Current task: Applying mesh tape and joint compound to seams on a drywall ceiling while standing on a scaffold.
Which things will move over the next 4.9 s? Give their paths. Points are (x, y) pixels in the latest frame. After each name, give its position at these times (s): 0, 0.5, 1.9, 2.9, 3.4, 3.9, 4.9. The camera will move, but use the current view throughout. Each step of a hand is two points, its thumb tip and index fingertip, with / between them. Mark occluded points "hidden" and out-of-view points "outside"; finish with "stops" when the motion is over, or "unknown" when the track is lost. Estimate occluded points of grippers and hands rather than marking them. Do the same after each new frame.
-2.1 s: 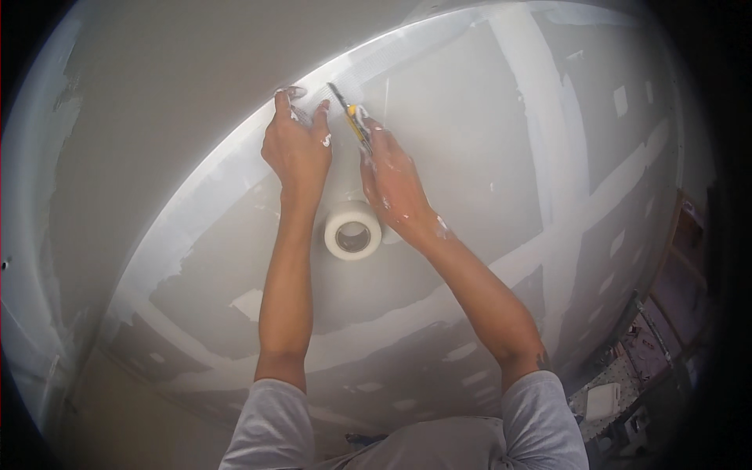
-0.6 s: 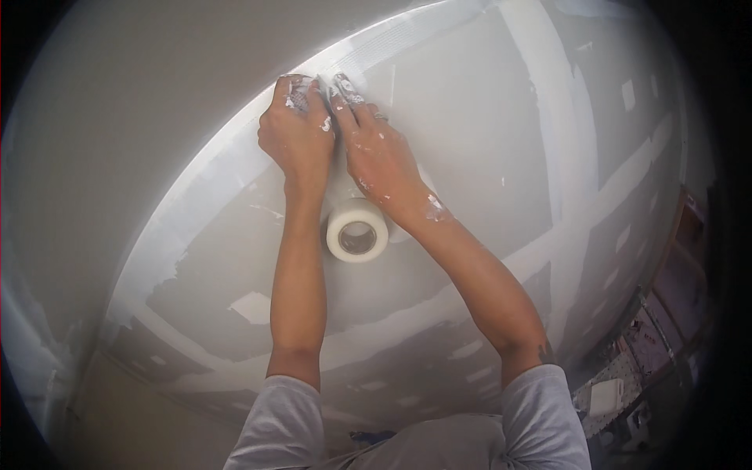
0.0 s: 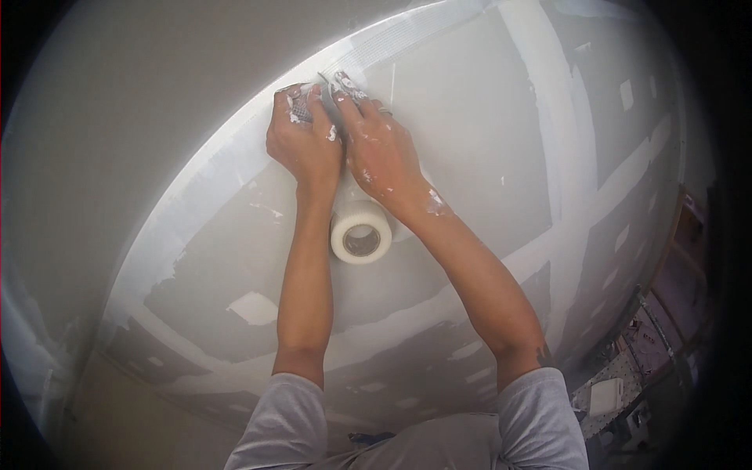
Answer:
roll of white mesh tape: (361, 234) (352, 232) (358, 237) (320, 269) (305, 254) (324, 246) (333, 256)
yellow and black utility knife: (333, 101) (336, 95) (342, 99) (345, 102) (358, 115) (355, 117) (353, 107)
left hand: (315, 88)/(307, 90) (313, 85)/(298, 89) (316, 88)/(300, 88) (272, 110)/(270, 115) (284, 116)/(270, 103) (296, 121)/(283, 113) (265, 130)/(258, 127)
right hand: (358, 133)/(344, 95) (359, 130)/(343, 94) (370, 140)/(356, 103) (376, 137)/(357, 105) (373, 135)/(365, 106) (374, 139)/(359, 107) (383, 140)/(364, 110)

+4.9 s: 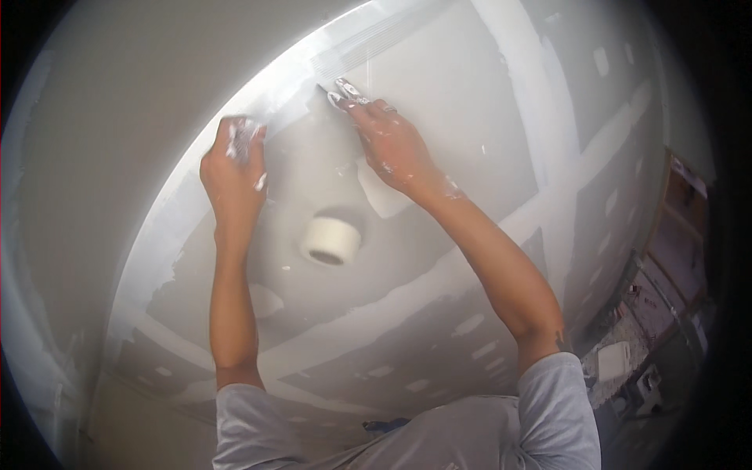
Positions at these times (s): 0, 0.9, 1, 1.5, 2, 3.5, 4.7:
roll of white mesh tape: (331, 241) (443, 380) (446, 387) (475, 415) (501, 440) (483, 390) (456, 383)
yellow and black utility knife: (335, 100) (472, 383) (480, 389) (506, 412) (528, 421) (503, 395) (480, 349)
left hand: (254, 130)/(248, 128) (449, 278)/(442, 253) (470, 285)/(464, 254) (491, 321)/(500, 322) (465, 358)/(468, 358) (478, 380)/(491, 377) (458, 387)/(456, 364)
right hand: (366, 128)/(346, 102) (449, 406)/(460, 380) (457, 413)/(468, 389) (478, 429)/(497, 406) (510, 440)/(521, 408) (478, 406)/(501, 381) (463, 353)/(469, 350)

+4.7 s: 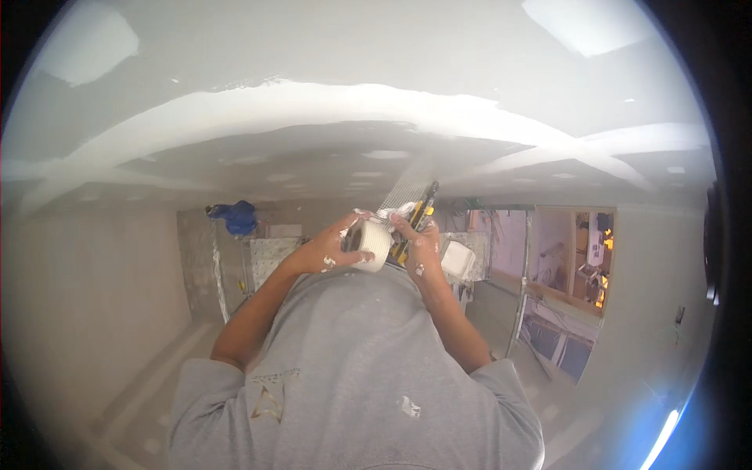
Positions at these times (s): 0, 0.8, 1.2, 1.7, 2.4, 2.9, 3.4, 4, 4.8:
roll of white mesh tape: (369, 244) (377, 247) (395, 230) (388, 207) (364, 244) (356, 256) (347, 253) stops
yellow and black utility knife: (415, 222) (429, 249) (444, 252) (429, 257) (416, 241) (410, 239) (417, 237) (424, 241) (386, 254)
left hand: (372, 254)/(373, 216) (376, 263)/(385, 216) (397, 227)/(399, 188) (375, 206)/(369, 177) (363, 269)/(374, 216) (364, 261)/(374, 198) (364, 243)/(376, 228) (355, 250)/(370, 231) (348, 246)/(364, 223)
right hand: (392, 214)/(400, 213) (400, 248)/(407, 238) (414, 244)/(422, 232) (433, 236)/(424, 228) (397, 223)/(398, 223) (394, 221)/(395, 225) (396, 221)/(400, 220) (409, 233)/(419, 218) (385, 263)/(391, 243)

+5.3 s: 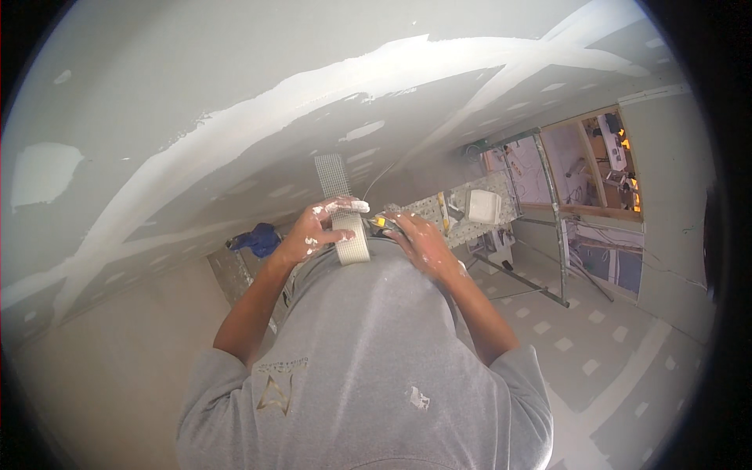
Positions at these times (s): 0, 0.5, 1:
yellow and black utility knife: (387, 224) (388, 225) (419, 193)
left hand: (353, 234)/(361, 204) (354, 235)/(361, 201) (356, 233)/(349, 170)
right hand: (390, 231)/(387, 210) (389, 230)/(384, 211) (396, 202)/(398, 194)

